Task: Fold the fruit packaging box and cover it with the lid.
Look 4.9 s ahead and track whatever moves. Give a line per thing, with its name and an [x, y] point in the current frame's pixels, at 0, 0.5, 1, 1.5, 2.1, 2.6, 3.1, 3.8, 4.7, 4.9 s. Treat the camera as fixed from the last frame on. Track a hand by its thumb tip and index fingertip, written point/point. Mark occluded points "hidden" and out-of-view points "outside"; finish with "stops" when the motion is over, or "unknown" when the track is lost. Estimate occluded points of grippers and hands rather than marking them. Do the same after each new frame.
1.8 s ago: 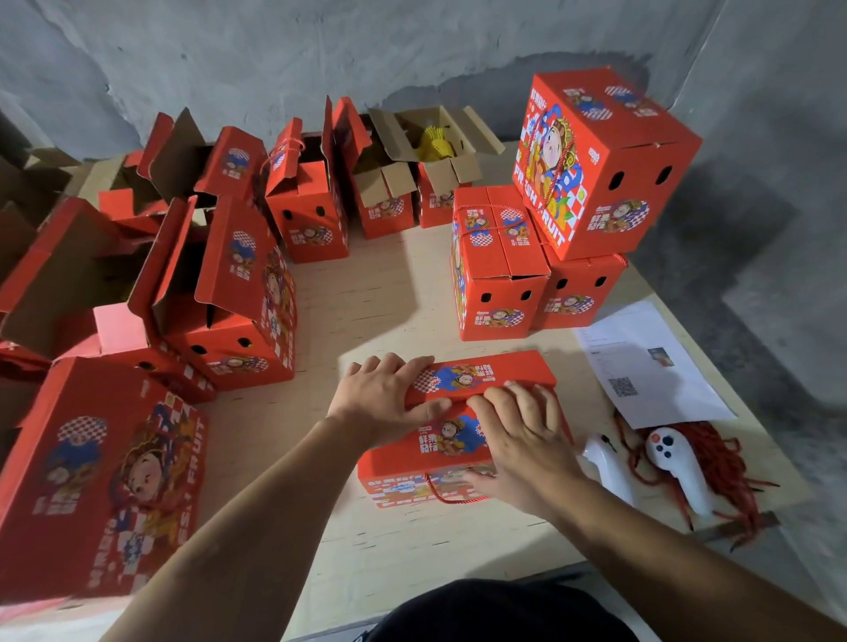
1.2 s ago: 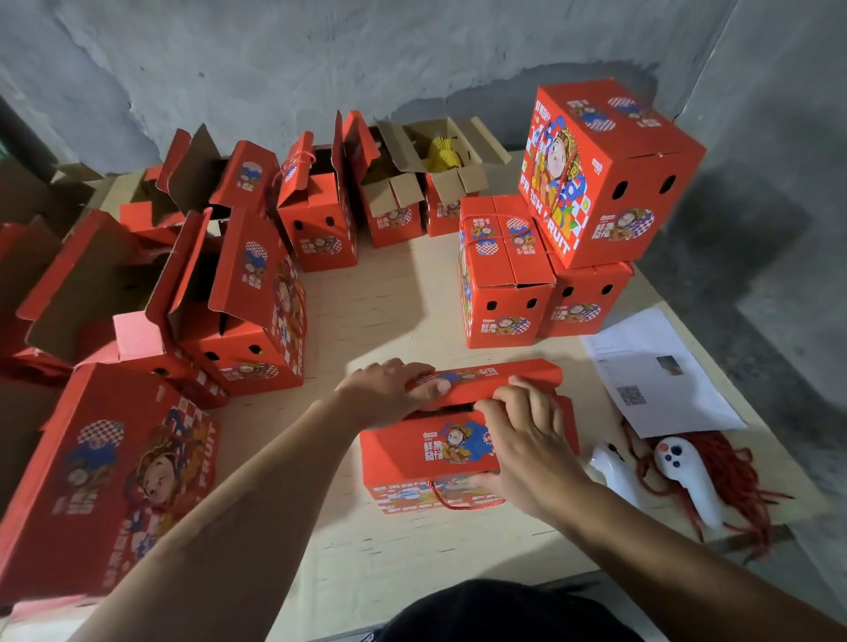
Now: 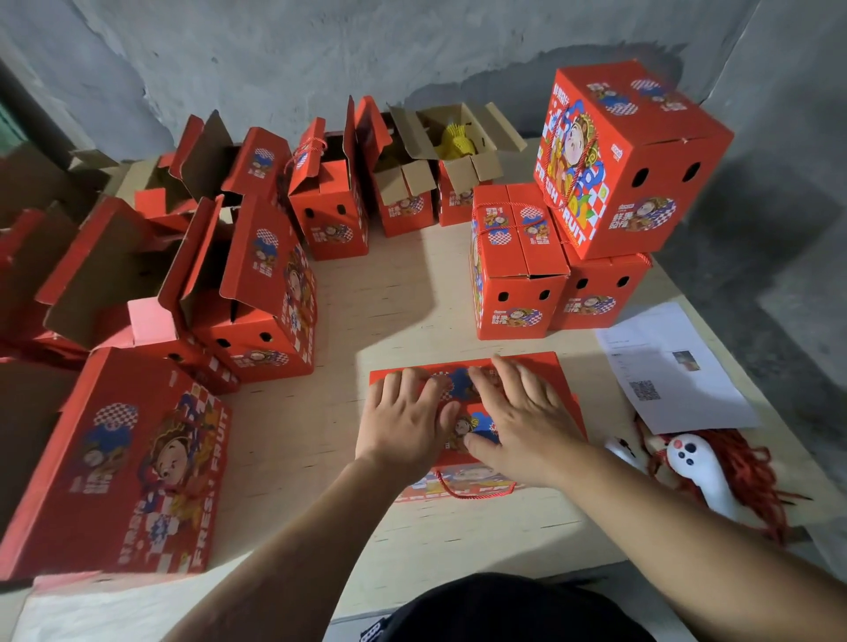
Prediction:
left hand: [450, 397]/[437, 381] [452, 414]/[423, 422] [449, 405]/[424, 400] [457, 401]/[453, 358] [452, 410]/[439, 363] [454, 410]/[488, 374] [455, 417]/[489, 368] [476, 395]/[490, 368] [478, 409]/[485, 358] [482, 409]/[480, 356]
right hand: [467, 432]/[476, 364] [470, 446]/[502, 410] [465, 435]/[484, 372] [484, 448]/[507, 417] [488, 480]/[509, 410] [491, 480]/[502, 425] [498, 481]/[507, 417] [501, 456]/[506, 410] [515, 402]/[525, 353] [512, 402]/[516, 351]

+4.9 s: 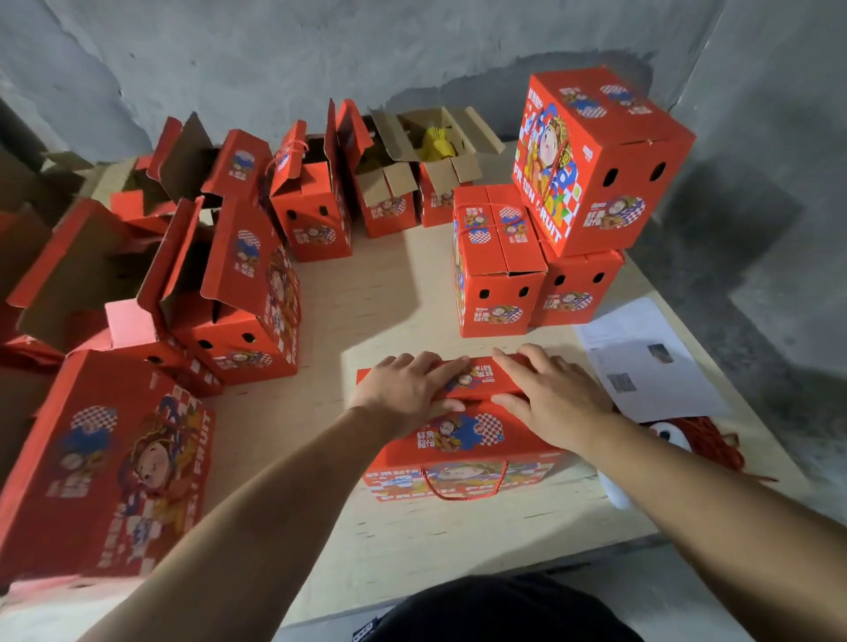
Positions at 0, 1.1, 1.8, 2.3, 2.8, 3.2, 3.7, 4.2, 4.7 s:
red fruit packaging box: [462, 428] [452, 429] [450, 424] [451, 429] [455, 437] [485, 438] [470, 444] [488, 435] [459, 418]
left hand: [465, 402]/[462, 352] [450, 401]/[433, 359] [440, 393]/[418, 355] [415, 398]/[375, 392] [433, 395]/[385, 381] [469, 359]/[433, 326] [429, 402]/[448, 443] [502, 317]/[518, 332] [392, 347]/[380, 337]
right hand: [493, 395]/[497, 345] [479, 477]/[485, 401] [504, 380]/[514, 332] [521, 391]/[532, 355] [512, 412]/[548, 379] [528, 423]/[530, 424] [519, 406]/[528, 383] [461, 433]/[451, 417] [458, 292]/[432, 287]

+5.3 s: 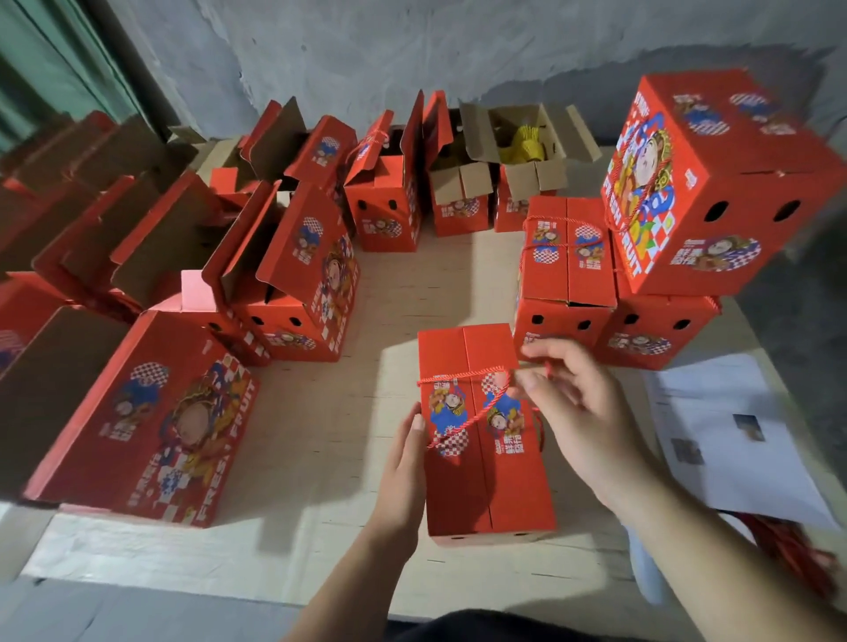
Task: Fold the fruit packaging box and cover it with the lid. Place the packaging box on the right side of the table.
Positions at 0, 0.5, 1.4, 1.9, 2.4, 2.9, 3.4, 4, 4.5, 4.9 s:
red fruit packaging box: [482, 430] [497, 387] [579, 197] [590, 203] [603, 196] stops
red fruit packaging box: [296, 281] [296, 281] [296, 281] [296, 281] [296, 281] [292, 272] [315, 274] [405, 370] [445, 387] [450, 405]
left hand: [426, 413]/[433, 400] [485, 422]/[474, 350] [550, 168]/[546, 178] [554, 316]/[573, 287] [410, 319]/[427, 302] [269, 333]/[268, 311] [272, 335]/[269, 302] [437, 463]/[455, 426] [367, 364]/[355, 344] [381, 392]/[356, 379]
right hand: [525, 379]/[523, 360] [525, 423]/[539, 372] [583, 244]/[629, 167] [611, 236]/[658, 159] [410, 344]/[430, 272] [285, 355]/[273, 303] [332, 342]/[316, 292] [510, 375]/[477, 324] [490, 434]/[501, 370] [527, 377]/[535, 349]

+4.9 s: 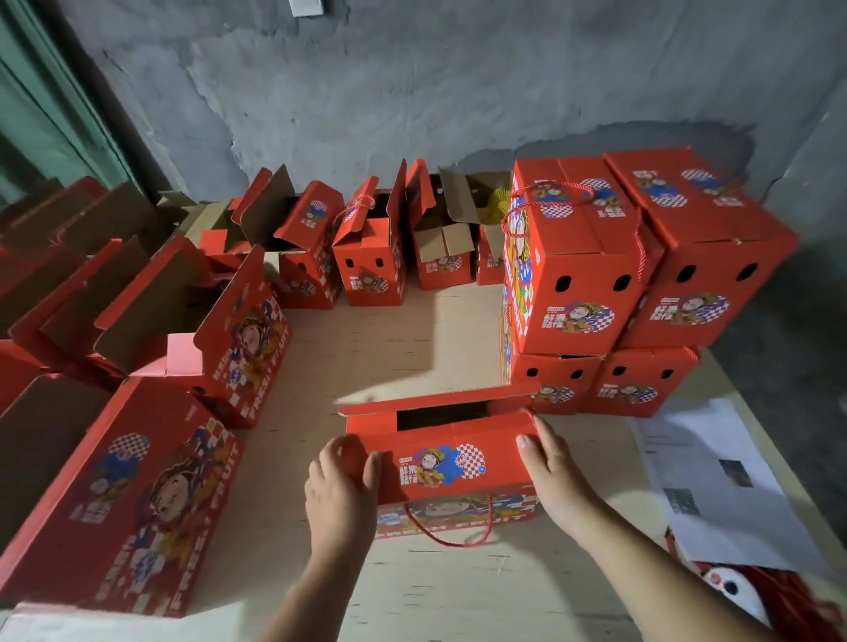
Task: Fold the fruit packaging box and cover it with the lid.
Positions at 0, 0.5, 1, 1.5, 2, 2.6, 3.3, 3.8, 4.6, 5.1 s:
red fruit packaging box: [443, 463] [445, 459] [443, 463] [444, 459] [442, 462] [443, 464] [443, 460] [442, 460] [414, 493] [388, 508]
left hand: [374, 456]/[348, 442] [431, 488]/[384, 421] [435, 511]/[402, 437] [431, 490]/[382, 420] [408, 439]/[398, 395] [412, 441]/[392, 394] [423, 488]/[399, 437] [394, 488]/[347, 415] [353, 435]/[364, 460] [328, 404]/[342, 424]
right hand: [520, 435]/[526, 405] [514, 438]/[538, 382] [470, 488]/[497, 415] [497, 430]/[543, 380] [475, 436]/[483, 383] [470, 431]/[484, 379] [471, 498]/[483, 430] [463, 500]/[497, 429] [444, 484]/[446, 489] [374, 440]/[371, 468]

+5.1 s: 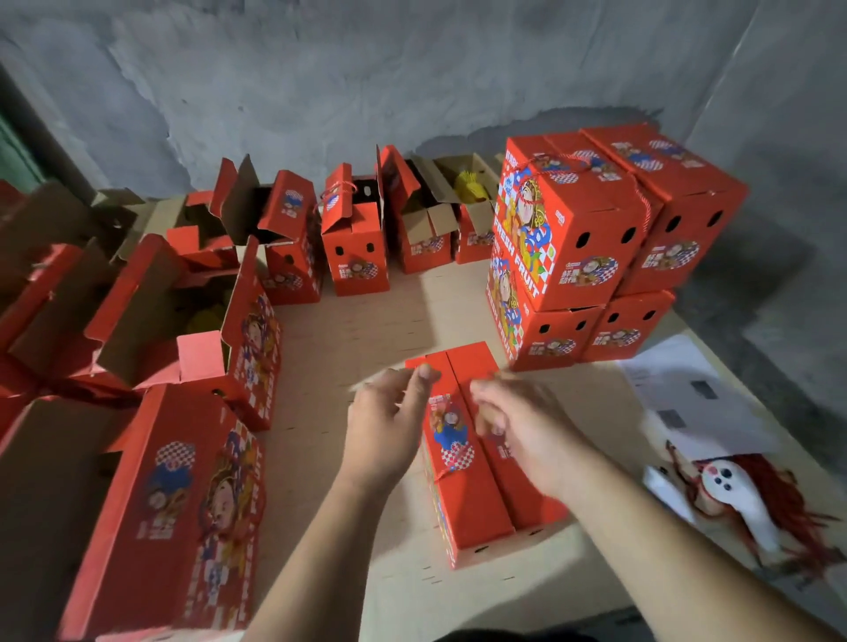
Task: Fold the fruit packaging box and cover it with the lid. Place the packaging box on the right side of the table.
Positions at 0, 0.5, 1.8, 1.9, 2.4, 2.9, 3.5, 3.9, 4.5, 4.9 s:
red fruit packaging box: [483, 453] [486, 443] [487, 289] [482, 267] [473, 288] [478, 300] stops
red fruit packaging box: [139, 519] [139, 519] [139, 519] [139, 519] [139, 519] [139, 519] [99, 538] [144, 537] [327, 470] [500, 418]
left hand: [425, 363]/[431, 384] [422, 413]/[423, 408] [512, 301]/[483, 277] [502, 267]/[478, 253] [473, 283]/[461, 274] [474, 332]/[476, 326] [160, 441]/[156, 416] [164, 479]/[156, 463] [373, 478]/[367, 416] [564, 454]/[562, 410]
right hand: [470, 390]/[476, 414] [469, 308]/[481, 338] [537, 293]/[545, 231] [517, 305]/[529, 207] [500, 307]/[496, 272] [476, 352]/[484, 314] [226, 398]/[200, 381] [207, 486]/[155, 448] [388, 490]/[381, 404] [562, 468]/[602, 389]

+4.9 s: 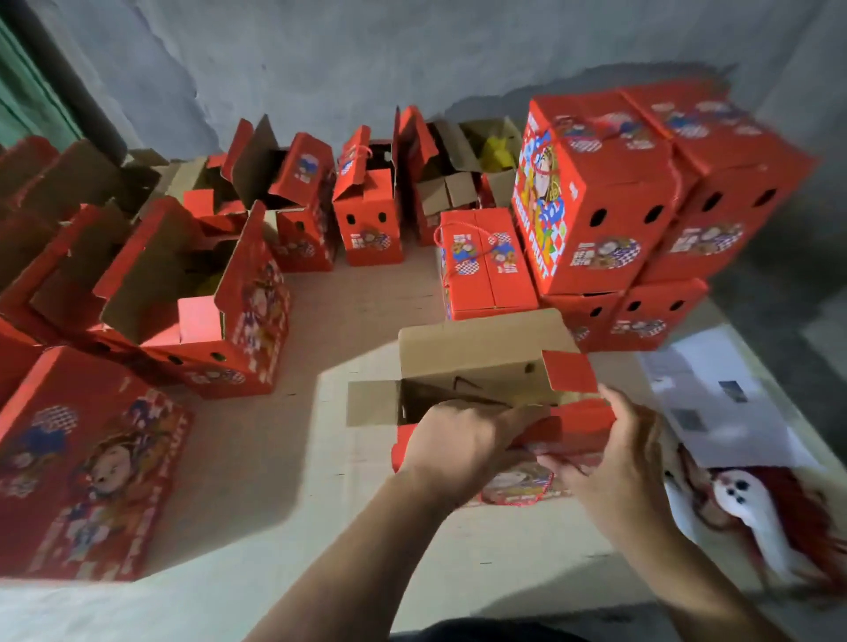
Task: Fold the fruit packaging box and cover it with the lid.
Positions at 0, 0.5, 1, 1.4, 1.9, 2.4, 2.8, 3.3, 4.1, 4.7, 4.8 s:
red fruit packaging box: [492, 404] [510, 426] [511, 424] [508, 435] [505, 444] [503, 440] [510, 447] [509, 453] [506, 439] stops
left hand: [540, 452]/[546, 405] [472, 475]/[457, 457] [443, 425]/[419, 389] [425, 421]/[430, 405] [428, 428]/[422, 422] [423, 405]/[417, 378] [403, 398]/[419, 381] [441, 416]/[413, 380] [509, 494]/[461, 425] [505, 486]/[463, 384] [510, 486]/[468, 388]
right hand: [542, 464]/[597, 385] [649, 467]/[618, 433] [591, 458]/[579, 397] [579, 454]/[586, 399] [586, 402]/[592, 394] [577, 384]/[573, 366] [613, 368]/[586, 354] [628, 475]/[614, 410] [557, 481]/[575, 405] [548, 480]/[563, 366] [548, 487]/[556, 377]

